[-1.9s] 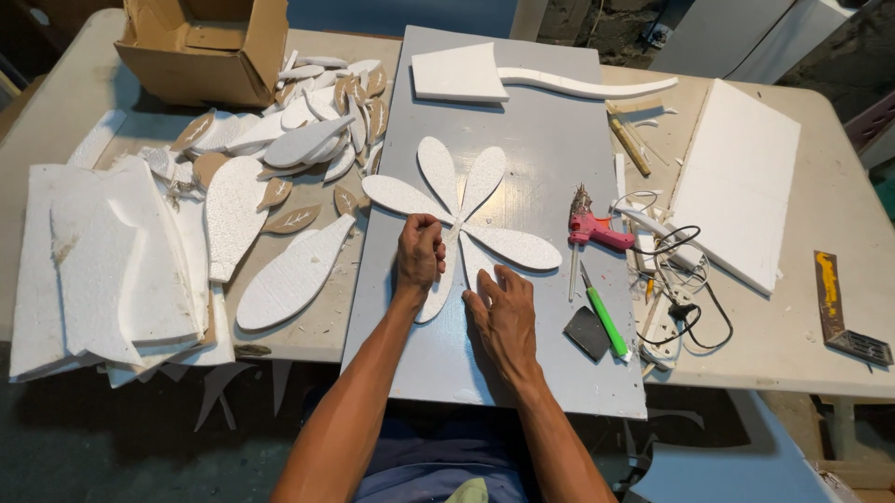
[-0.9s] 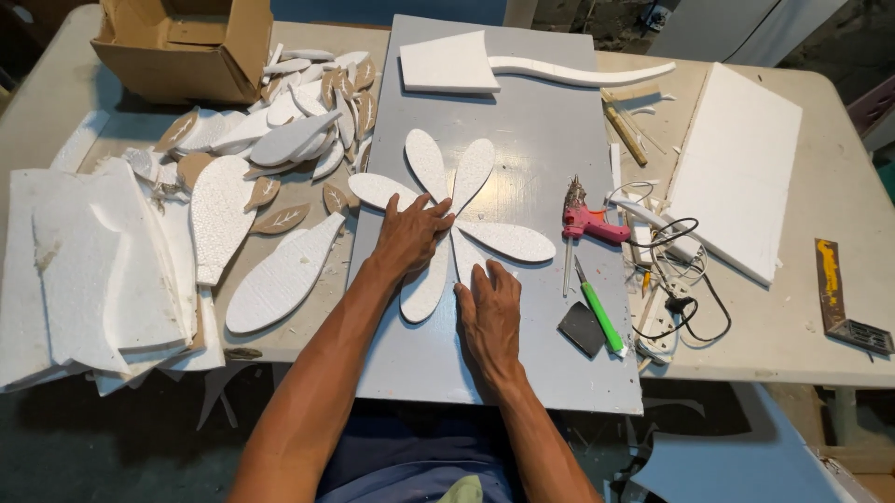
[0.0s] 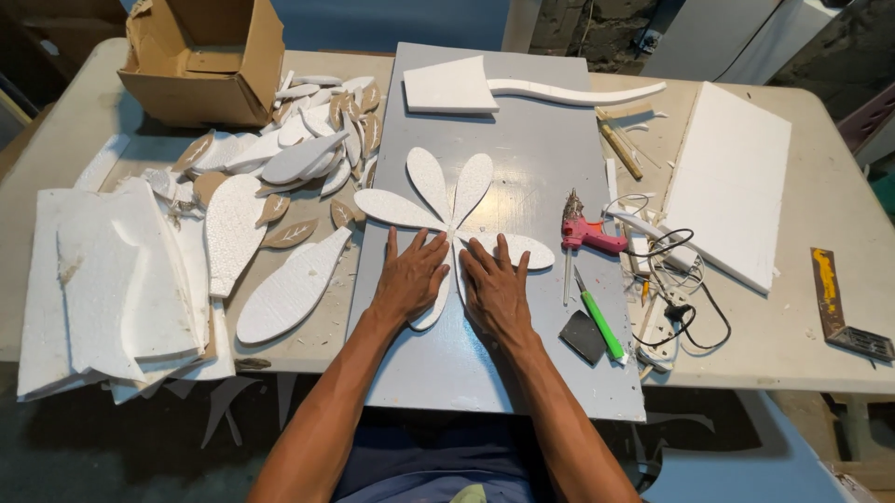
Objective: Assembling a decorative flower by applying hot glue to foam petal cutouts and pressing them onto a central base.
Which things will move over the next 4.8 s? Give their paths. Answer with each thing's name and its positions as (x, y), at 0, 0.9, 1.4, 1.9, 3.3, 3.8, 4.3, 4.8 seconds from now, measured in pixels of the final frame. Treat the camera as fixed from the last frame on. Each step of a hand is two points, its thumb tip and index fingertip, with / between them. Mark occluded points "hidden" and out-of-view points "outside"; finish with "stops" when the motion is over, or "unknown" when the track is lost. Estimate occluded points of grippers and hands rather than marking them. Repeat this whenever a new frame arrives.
white foam petal: (299, 159) (299, 159) (299, 159) (299, 159) (299, 159) (299, 159) (310, 152) (353, 190)
left hand: (450, 264)/(450, 246) (455, 248)/(452, 226) (453, 242)/(461, 227) (452, 242)/(458, 224) (449, 239)/(458, 221) (368, 164)/(380, 173) (302, 186)/(299, 151) (362, 204)/(371, 193)
right hand: (464, 276)/(458, 253) (474, 265)/(481, 246) (460, 316)/(477, 296) (468, 323)/(501, 299) (474, 326)/(479, 300) (491, 315)/(505, 289) (484, 320)/(490, 306) (579, 342)/(586, 315)

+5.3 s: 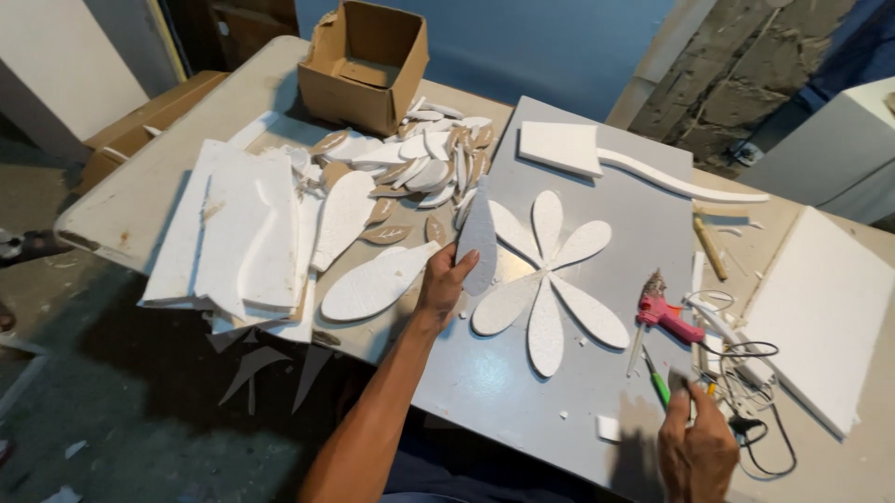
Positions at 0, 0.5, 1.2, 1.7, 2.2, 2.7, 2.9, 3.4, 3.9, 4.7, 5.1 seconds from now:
white foam petal: (478, 243) (533, 302) (542, 311) (541, 307) (545, 321) (523, 310) (520, 312) (451, 275) (468, 280) (528, 313) (532, 368)
black sandpaper square: (678, 386) (560, 283) (566, 305) (566, 271) (628, 236) (573, 323) (559, 317) (529, 305) (503, 295) (573, 276) (564, 331)
left hand: (477, 253)/(482, 249) (521, 338)/(526, 294) (539, 351)/(533, 301) (530, 345)/(529, 294) (535, 346)/(530, 298) (515, 332)/(507, 287) (507, 321)/(494, 293) (451, 260)/(436, 249) (469, 259)/(462, 255) (529, 301)/(527, 294) (530, 354)/(532, 350)
right hand: (683, 396)/(688, 385) (549, 293)/(554, 266) (561, 311)/(563, 286) (562, 281)/(566, 256) (635, 236)/(627, 218) (563, 318)/(574, 301) (566, 283)/(571, 264) (491, 282)/(511, 274) (503, 285)/(508, 285) (569, 290)/(554, 260) (558, 356)/(557, 317)

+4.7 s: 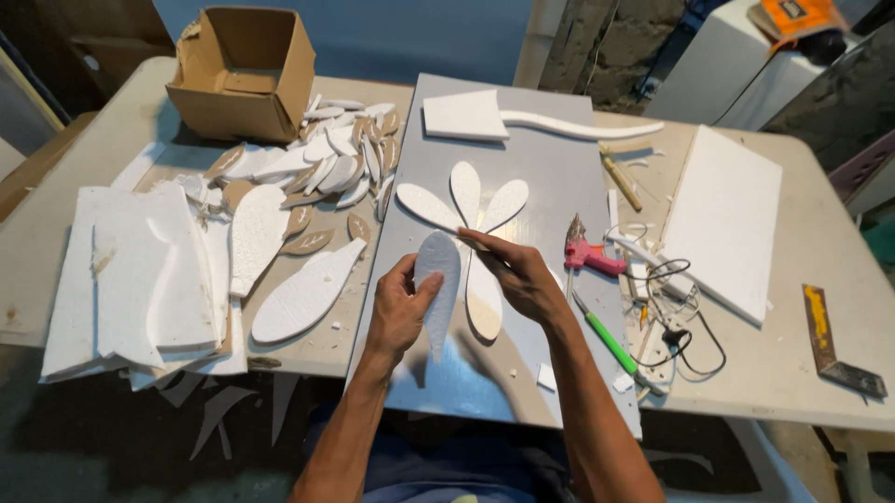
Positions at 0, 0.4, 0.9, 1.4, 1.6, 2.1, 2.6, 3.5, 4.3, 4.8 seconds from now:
white foam petal: (439, 286) (461, 339) (470, 344) (465, 359) (466, 342) (464, 341) (451, 334) (481, 282) (445, 305) (418, 275)
black sandpaper square: (473, 240) (483, 295) (496, 288) (484, 295) (480, 298) (503, 290) (470, 293) (532, 293) (480, 305) (495, 300)
left hand: (445, 275)/(443, 268) (464, 325)/(467, 321) (476, 332)/(478, 327) (473, 323)/(485, 320) (467, 331)/(473, 322) (469, 330)/(472, 324) (460, 324)/(465, 320) (458, 272)/(443, 252) (460, 310)/(456, 312) (413, 274)/(413, 272)
right hand: (479, 255)/(458, 230) (487, 319)/(480, 283) (504, 301)/(487, 276) (483, 328)/(445, 314) (500, 315)/(469, 291) (514, 297)/(492, 285) (471, 316)/(470, 276) (518, 295)/(519, 282) (480, 325)/(481, 290) (495, 316)/(490, 289)

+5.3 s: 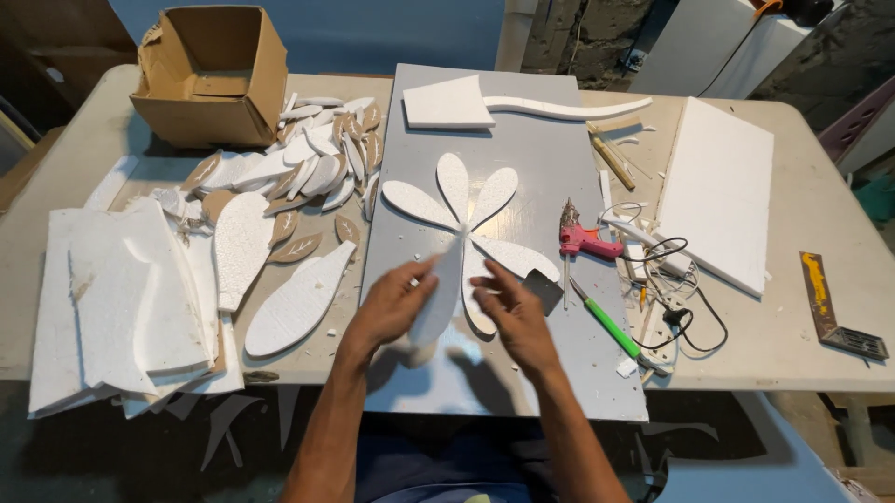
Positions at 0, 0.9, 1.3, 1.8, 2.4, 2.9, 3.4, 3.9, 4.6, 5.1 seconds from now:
white foam petal: (439, 296) (447, 303) (398, 248) (391, 238) (394, 235) (412, 270) (402, 275) (398, 275) (398, 275) (381, 278)
green utility knife: (610, 326) (610, 326) (610, 326) (610, 326) (610, 326) (602, 314) (489, 288) (480, 288) (478, 290) (486, 298)
left hand: (437, 278)/(439, 272) (422, 277)/(422, 218) (412, 261)/(423, 226) (414, 254)/(432, 236) (415, 249)/(434, 235) (444, 266)/(445, 254) (448, 254)/(449, 251) (454, 245)/(447, 249) (455, 245)/(447, 252) (400, 242)/(403, 226)
right hand: (473, 293)/(483, 263) (463, 294)/(474, 286) (535, 277)/(540, 272) (475, 289)/(478, 278) (474, 291)/(474, 291) (602, 324)/(606, 318) (484, 298)/(484, 283) (480, 303)/(484, 282) (477, 306)/(481, 283) (482, 316)/(485, 301)

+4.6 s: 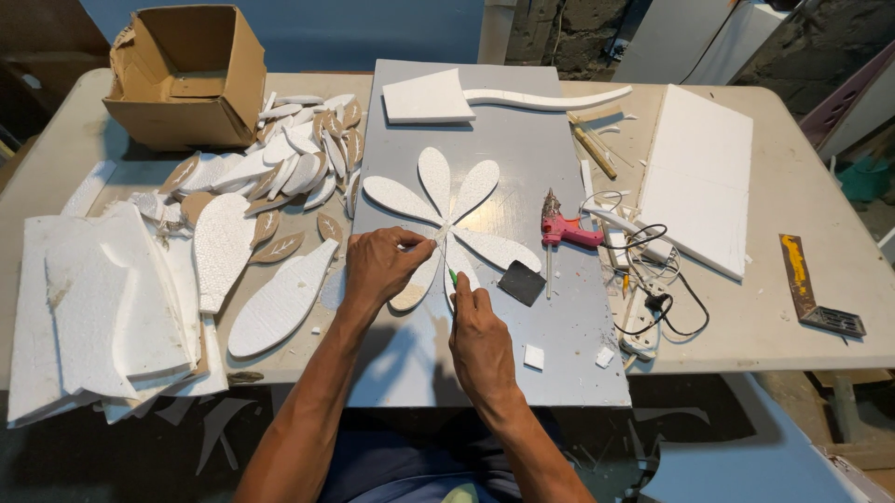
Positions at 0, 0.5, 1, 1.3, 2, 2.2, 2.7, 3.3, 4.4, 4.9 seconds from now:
white foam petal: (378, 271) (362, 275) (412, 328) (411, 327) (411, 325) (414, 323) (363, 260) (366, 224) (345, 212) (376, 214)
green utility knife: (457, 284) (466, 292) (428, 291) (424, 290) (428, 294) (433, 302) (462, 281) (445, 306) (437, 336) (462, 332)
left hand: (434, 239)/(427, 247) (379, 238)/(382, 222) (414, 285)/(407, 271) (412, 283)/(405, 270) (413, 280)/(406, 266) (409, 278)/(403, 263) (425, 285)/(433, 276) (408, 255)/(405, 268) (392, 241)/(389, 253) (411, 218)/(414, 238)
right hand: (457, 300)/(461, 276) (463, 309)/(466, 294) (431, 307)/(432, 287) (427, 306)/(427, 284) (431, 315)/(433, 291) (437, 323)/(438, 300) (439, 292)/(445, 286) (442, 323)/(445, 294) (437, 352)/(438, 331) (467, 341)/(469, 326)

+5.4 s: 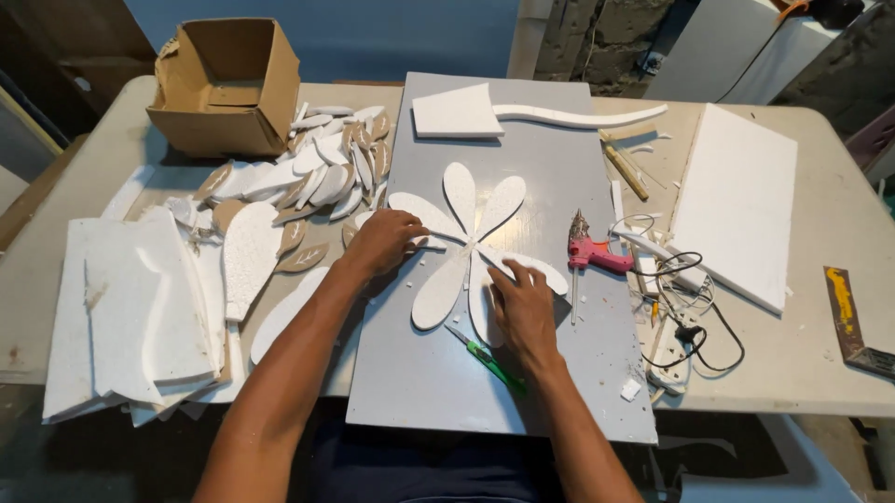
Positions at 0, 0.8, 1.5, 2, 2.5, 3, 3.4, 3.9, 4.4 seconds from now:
white foam petal: (394, 232) (402, 239) (409, 241) (405, 244) (445, 251) (490, 251) (492, 249) (493, 251) (504, 286)
pink hot glue gun: (589, 251) (589, 251) (589, 251) (590, 247) (622, 227) (627, 261) stops
left hand: (411, 245)/(425, 235) (439, 249)/(443, 250) (449, 247)/(454, 247) (444, 248)/(451, 244) (468, 249)/(474, 230) (516, 245)/(529, 225) (518, 243)/(533, 222) (520, 247)/(531, 221) (520, 258)/(535, 237)
right hand: (496, 288)/(489, 272) (488, 276)/(478, 255) (488, 277)/(472, 253) (570, 263)/(568, 229) (619, 235)/(624, 218) (621, 278)/(604, 280) (621, 270)/(607, 276) (616, 268)/(599, 270) (607, 278)/(601, 264)

